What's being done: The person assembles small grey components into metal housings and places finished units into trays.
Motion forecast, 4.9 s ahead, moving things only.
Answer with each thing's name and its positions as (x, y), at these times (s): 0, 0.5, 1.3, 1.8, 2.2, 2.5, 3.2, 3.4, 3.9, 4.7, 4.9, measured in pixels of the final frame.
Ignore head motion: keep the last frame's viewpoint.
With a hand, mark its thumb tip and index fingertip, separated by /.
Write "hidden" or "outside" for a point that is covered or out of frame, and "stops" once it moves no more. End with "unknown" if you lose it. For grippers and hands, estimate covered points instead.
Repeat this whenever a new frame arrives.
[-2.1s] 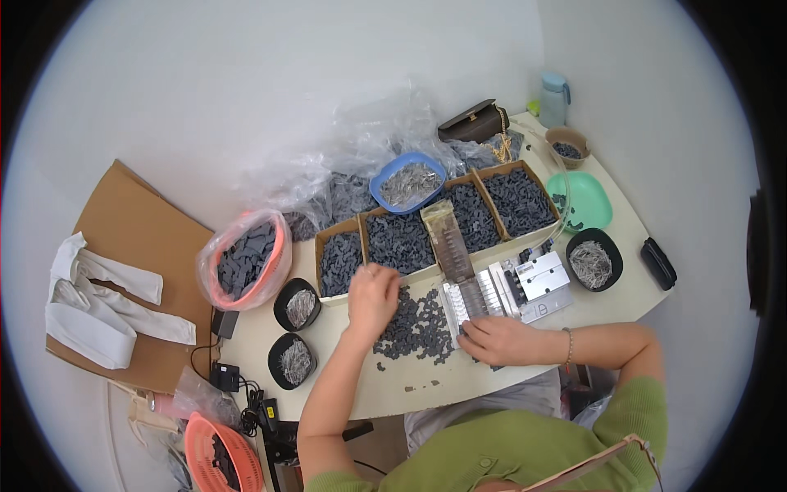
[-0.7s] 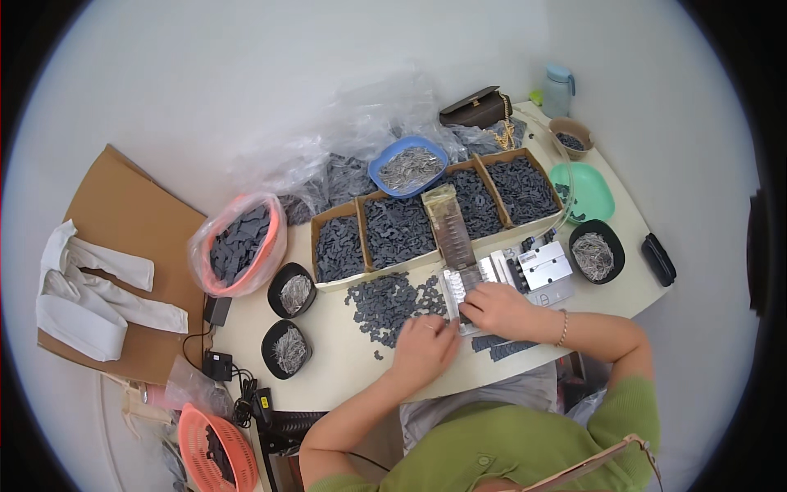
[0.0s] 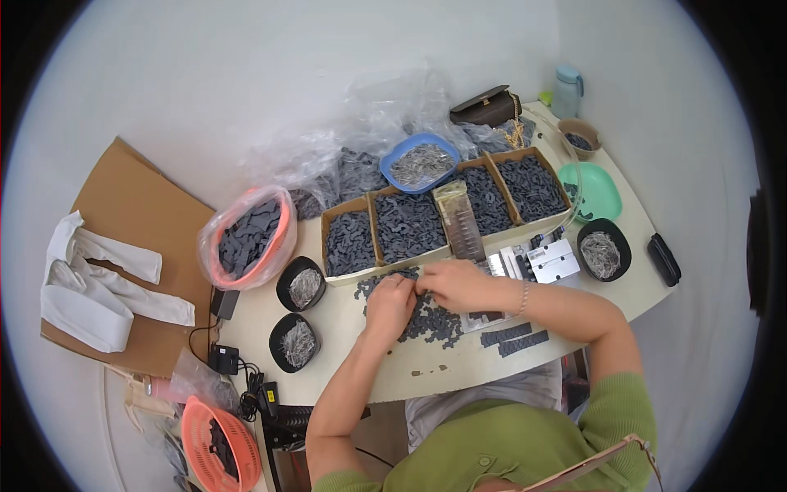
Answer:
left hand: (412, 295)/(415, 287) (469, 322)/(476, 301) (412, 288)/(416, 282) (468, 294)/(466, 287) (443, 294)/(441, 284) (438, 279)/(435, 272) (450, 278)/(452, 272) (457, 296)/(464, 281) (374, 317)/(379, 305) (290, 326)/(287, 326) (431, 315)/(429, 313)
right hand: (435, 295)/(429, 292) (480, 285)/(478, 277) (439, 300)/(438, 297) (480, 286)/(485, 277) (470, 302)/(469, 285) (483, 311)/(478, 281) (588, 188)/(588, 182) (549, 221)/(545, 212) (479, 285)/(473, 277) (597, 256)/(596, 249) (596, 250)/(596, 245)

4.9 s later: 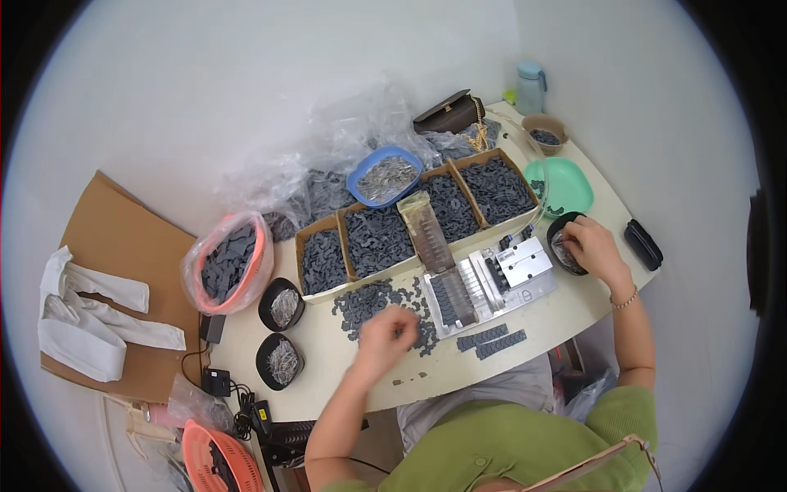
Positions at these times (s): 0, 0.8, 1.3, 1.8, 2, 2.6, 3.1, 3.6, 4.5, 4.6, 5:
left hand: (407, 324)/(405, 322) (453, 339)/(450, 314) (302, 305)/(292, 292) (294, 307)/(291, 306) (292, 306)/(289, 306) (320, 297)/(318, 298) (454, 311)/(451, 306) (456, 321)/(454, 306) (466, 322)/(443, 283) (465, 320)/(442, 282) (465, 328)/(449, 287)
right hand: (570, 244)/(570, 239) (481, 319)/(471, 306) (485, 335)/(468, 301) (444, 240)/(442, 227) (404, 184)/(405, 181) (397, 189)/(396, 188) (421, 199)/(422, 199) (458, 292)/(458, 287) (470, 304)/(459, 280) (470, 299)/(457, 279) (466, 291)/(453, 279)

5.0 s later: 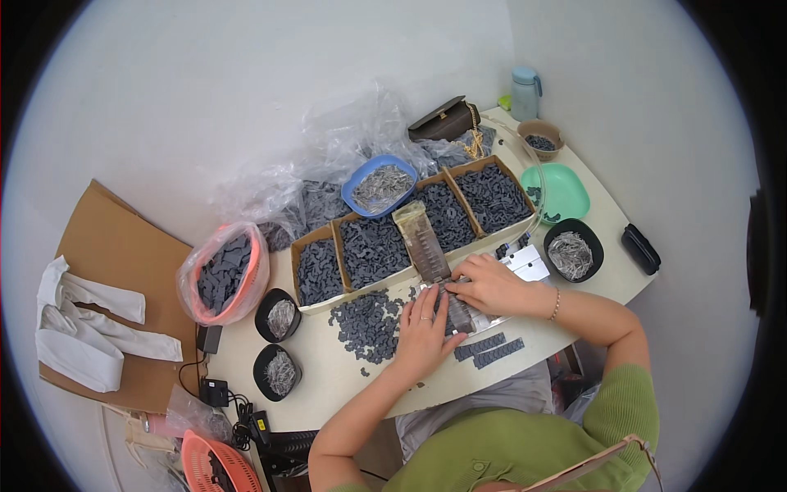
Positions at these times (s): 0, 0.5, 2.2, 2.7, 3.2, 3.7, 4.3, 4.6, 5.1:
hinged metal jig lid: (421, 241) (421, 241) (421, 241) (447, 275) (449, 305) (428, 255) (423, 241) stops
left hand: (462, 337)/(445, 296) (457, 329)/(436, 291) (439, 295)/(440, 289) (389, 308)/(390, 301) (392, 319)/(394, 314) (421, 313)/(422, 304) (435, 305)/(444, 288) (441, 318)/(443, 299) (447, 338)/(444, 334)
right hand: (462, 300)/(450, 288) (455, 295)/(447, 286) (472, 281)/(455, 285) (447, 283)/(437, 260) (471, 357)/(454, 347) (442, 251)/(434, 221) (500, 185)/(493, 181) (495, 205)/(489, 200) (495, 199)/(485, 193)

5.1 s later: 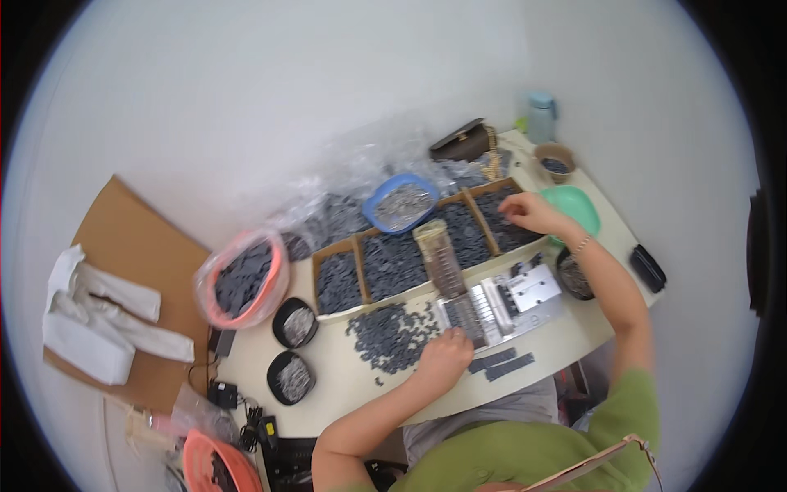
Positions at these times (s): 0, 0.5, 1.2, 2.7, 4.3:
assembled grey link strip: (456, 320) (302, 252) hidden hidden hidden
left hand: (459, 352)/(457, 348) (287, 253)/(286, 253) (358, 277)/(359, 271) (385, 276)/(385, 277) (458, 357)/(464, 339)
right hand: (510, 219)/(501, 213) (515, 240)/(506, 235) (509, 248)/(507, 246) (469, 257)/(468, 256) (470, 330)/(465, 323)

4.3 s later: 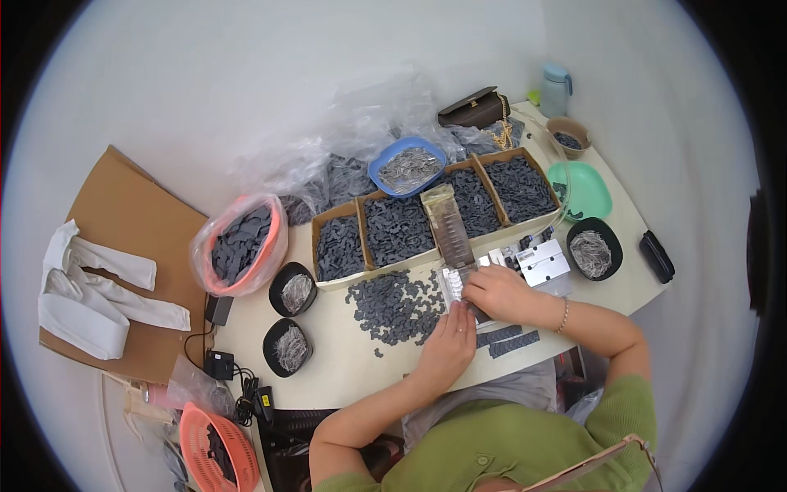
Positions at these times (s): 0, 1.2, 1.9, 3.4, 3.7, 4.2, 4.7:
left hand: (461, 331)/(469, 312) (439, 293)/(442, 289) (436, 298)/(436, 294) (459, 319)/(464, 301) (456, 328)/(462, 315) (410, 287)/(411, 282) (452, 291)/(455, 284)
right hand: (475, 303)/(470, 295) (477, 321)/(470, 304) (477, 312)/(472, 302) (474, 285)/(467, 276) (434, 289)/(429, 286) (463, 295)/(463, 285) (470, 319)/(470, 293)

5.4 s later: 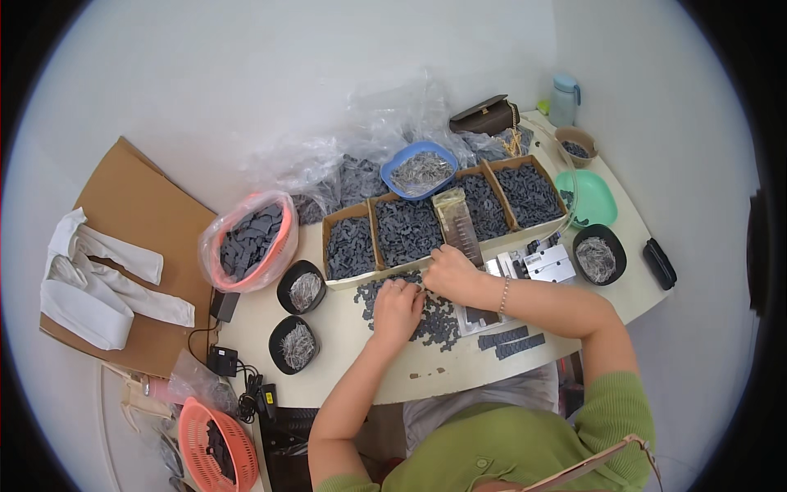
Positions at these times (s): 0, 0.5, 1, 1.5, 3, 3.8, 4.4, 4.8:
left hand: (425, 298)/(420, 294) (447, 292)/(451, 284) (463, 312)/(467, 294) (465, 305)/(464, 288) (298, 341)/(292, 333) (293, 340)/(290, 339) (292, 343)/(287, 343) (309, 335)/(305, 334)
right hand: (438, 283)/(440, 280) (481, 289)/(478, 284) (472, 283)/(472, 278) (538, 226)/(536, 217) (582, 157)/(585, 153) (534, 215)/(533, 208) (471, 286)/(472, 282) (473, 301)/(473, 292)

